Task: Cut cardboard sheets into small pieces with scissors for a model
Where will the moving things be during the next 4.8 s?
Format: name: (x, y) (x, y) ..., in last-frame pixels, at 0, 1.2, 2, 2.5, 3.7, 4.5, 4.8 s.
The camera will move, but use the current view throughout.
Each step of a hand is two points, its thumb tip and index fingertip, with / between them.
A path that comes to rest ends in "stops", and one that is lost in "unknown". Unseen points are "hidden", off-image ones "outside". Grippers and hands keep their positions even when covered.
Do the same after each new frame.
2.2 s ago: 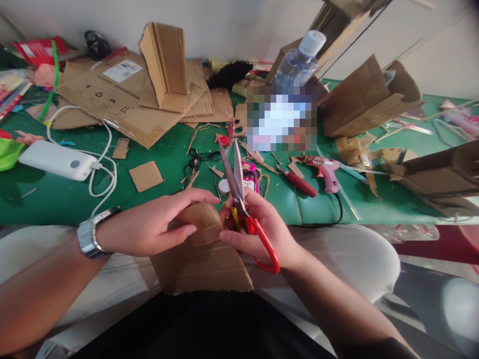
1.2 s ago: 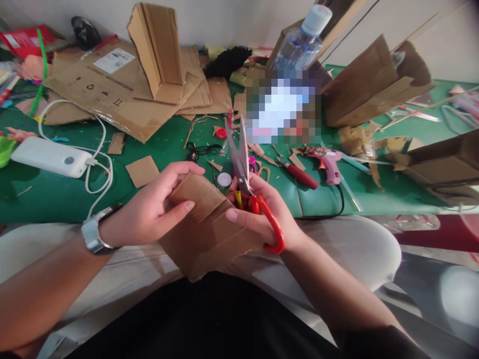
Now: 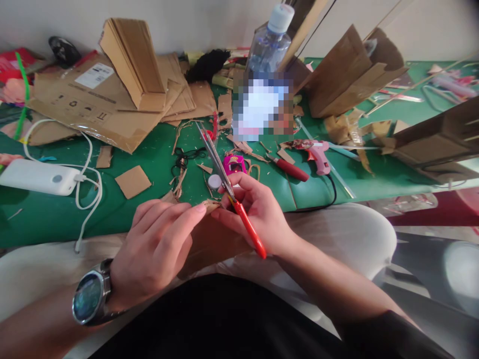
red-handled scissors: (232, 197) (224, 197) (223, 200) (224, 202) (255, 174) (262, 168) (254, 181)
large printed cardboard sheet: (210, 241) (195, 258) (203, 255) (203, 237) hidden (207, 206) (213, 220)
small cardboard rectangle: (204, 207) (184, 206) (185, 211) (188, 219) hidden (157, 186) (167, 200)
left hand: (184, 226)/(210, 204) (190, 212)/(189, 184) (196, 222)/(187, 195) (185, 220)/(189, 213) unknown
right hand: (206, 217)/(223, 194) (200, 219)/(214, 196) (198, 237)/(215, 205) (193, 231)/(215, 200) (230, 178)/(239, 173) (241, 182)/(247, 169) (226, 205)/(231, 179)

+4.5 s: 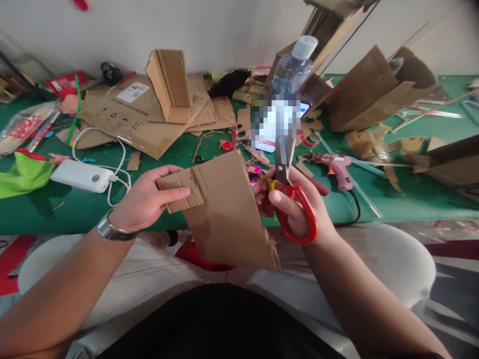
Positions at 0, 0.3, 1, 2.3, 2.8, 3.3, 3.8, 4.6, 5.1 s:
red-handled scissors: (284, 182) (276, 192) (273, 193) (229, 206) (244, 196) (282, 181) (273, 210) (254, 210) (272, 204)
large printed cardboard sheet: (226, 213) (233, 228) (231, 234) (243, 281) (254, 241) (244, 225) (234, 231) (220, 221) (218, 217)
small cardboard rectangle: (182, 190) (190, 204) (191, 209) (209, 215) (205, 215) (199, 208) (215, 230) (212, 225) (213, 223)
left hand: (193, 189)/(185, 175) (204, 205)/(196, 189) (198, 214)/(193, 196) (207, 225)/(203, 200) (212, 223)/(203, 208) (210, 207)/(201, 192) (227, 234)/(227, 222) (219, 227)/(218, 218) (225, 232)/(212, 218)
right hand: (265, 193)/(268, 180) (248, 213)/(252, 189) (250, 212)/(245, 189) (218, 218)/(216, 208) (224, 217)/(232, 206) (261, 187)/(266, 187) (241, 235)/(247, 214) (219, 225)/(241, 214) (231, 223)/(256, 213)

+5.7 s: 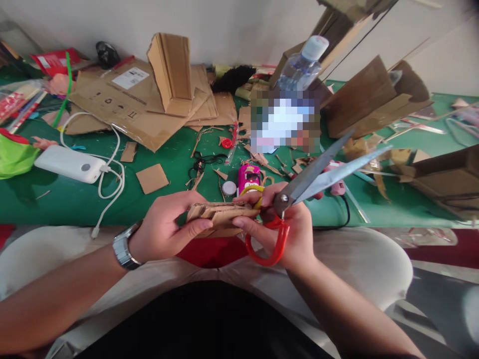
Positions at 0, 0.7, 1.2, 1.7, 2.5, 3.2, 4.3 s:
red-handled scissors: (283, 202) (289, 181) (293, 182) (298, 182) (261, 202) (252, 195) (257, 187)
large printed cardboard sheet: (223, 213) (203, 234) (208, 246) (227, 236) (229, 248) (222, 254) (208, 260)
small cardboard rectangle: (223, 220) (264, 190) (255, 195) (246, 208) (231, 211) (228, 211) (163, 234)
left hand: (212, 221)/(210, 219) (191, 185)/(187, 165) (187, 183)/(190, 187) (215, 205)/(212, 203) (216, 211)/(218, 214) (211, 206)/(210, 223) (156, 220)/(168, 218)
right hand: (232, 221)/(264, 208) (264, 186)/(276, 176) (257, 190)/(272, 183) (248, 201)/(270, 190) (230, 204)/(248, 189) (226, 203)/(244, 184) (238, 224)/(242, 188)

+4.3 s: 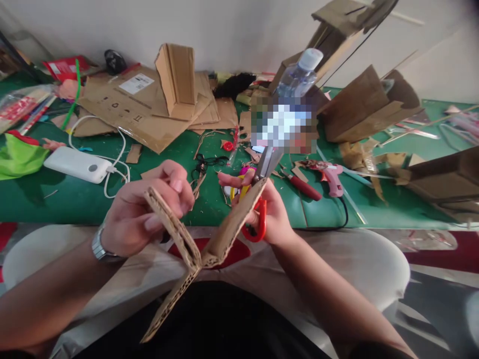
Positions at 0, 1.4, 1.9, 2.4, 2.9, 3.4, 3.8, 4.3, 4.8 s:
red-handled scissors: (258, 186) (302, 177) (244, 205) (249, 196) (241, 197) (245, 196) (252, 194) (264, 208) (264, 210)
large printed cardboard sheet: (213, 253) (210, 210) (194, 260) (193, 262) (191, 264) (192, 260) (188, 252) (187, 257) (192, 256)
small cardboard rectangle: (172, 227) (192, 186) (213, 216) (218, 210) (216, 211) (218, 208) (221, 207) (221, 220) (222, 222)
left hand: (167, 214)/(175, 213) (184, 188)/(192, 166) (206, 218)/(220, 182) (213, 235)/(223, 213) (212, 236)/(222, 215) (208, 225)/(208, 221) (210, 217)/(200, 219) (200, 222)/(211, 220) (198, 221)/(218, 218)
right hand: (241, 220)/(244, 188) (263, 182)/(282, 181) (214, 240)/(238, 214) (219, 229)/(242, 207) (216, 228)/(238, 205) (219, 222)/(238, 204) (222, 221)/(244, 204) (226, 235)/(246, 219) (226, 230)/(246, 220)

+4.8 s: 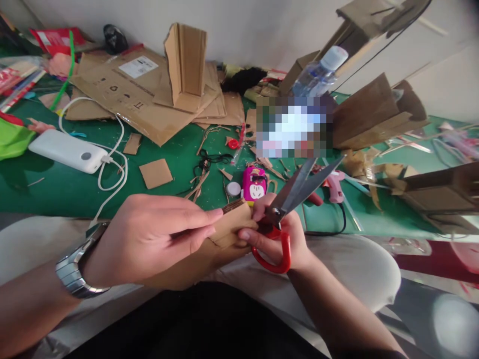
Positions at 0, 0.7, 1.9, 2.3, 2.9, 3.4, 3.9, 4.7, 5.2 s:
red-handled scissors: (275, 215) (253, 226) (312, 186) (283, 211) (289, 199) (279, 200) (283, 202) (250, 209) (229, 219)
large printed cardboard sheet: (198, 261) (184, 281) (156, 155) (215, 168) (237, 142) (215, 149) (218, 150) (174, 86) (198, 131)
small cardboard rectangle: (231, 225) (212, 230) (83, 169) hidden hidden hidden hidden hidden hidden
left hand: (206, 224)/(228, 222) (220, 237)/(207, 236) (142, 160)/(142, 138) (203, 207)/(213, 225) (207, 205)/(195, 189) (225, 205)/(221, 206) (222, 203)/(214, 207) (193, 164)/(180, 167) (191, 165)/(169, 177)
right hand: (233, 234)/(255, 225) (220, 240)/(239, 231) (282, 187)/(289, 191) (246, 224)/(244, 209) (249, 195)/(255, 185) (241, 199)/(255, 188) (240, 201)/(262, 196) (238, 209)/(234, 213) (225, 236)/(216, 217)

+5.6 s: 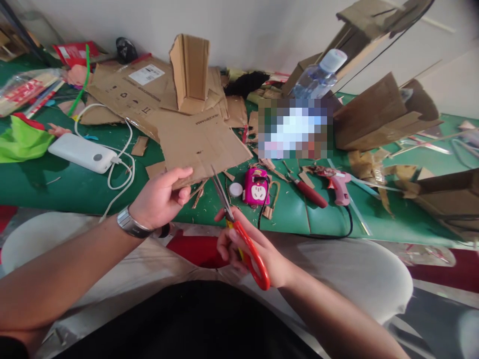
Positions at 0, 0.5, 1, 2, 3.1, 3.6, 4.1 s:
red-handled scissors: (230, 215) (228, 212) (226, 210) (227, 208) hidden (271, 201) (253, 205)
large printed cardboard sheet: (199, 143) (204, 149) (202, 146) (203, 148) (237, 247) (227, 293) (241, 306)
small cardboard rectangle: hidden hidden hidden hidden (191, 174) (216, 231) (222, 240)
left hand: (193, 169)/(177, 182) (208, 183)/(202, 188) (206, 182)/(205, 186) (207, 182)/(202, 183) (196, 180)/(193, 169) (211, 219)/(220, 229) (217, 228)/(228, 238)
right hand: (227, 225)/(217, 224) (224, 221)/(221, 222) (221, 219)/(222, 222) (223, 214)/(222, 219) unknown

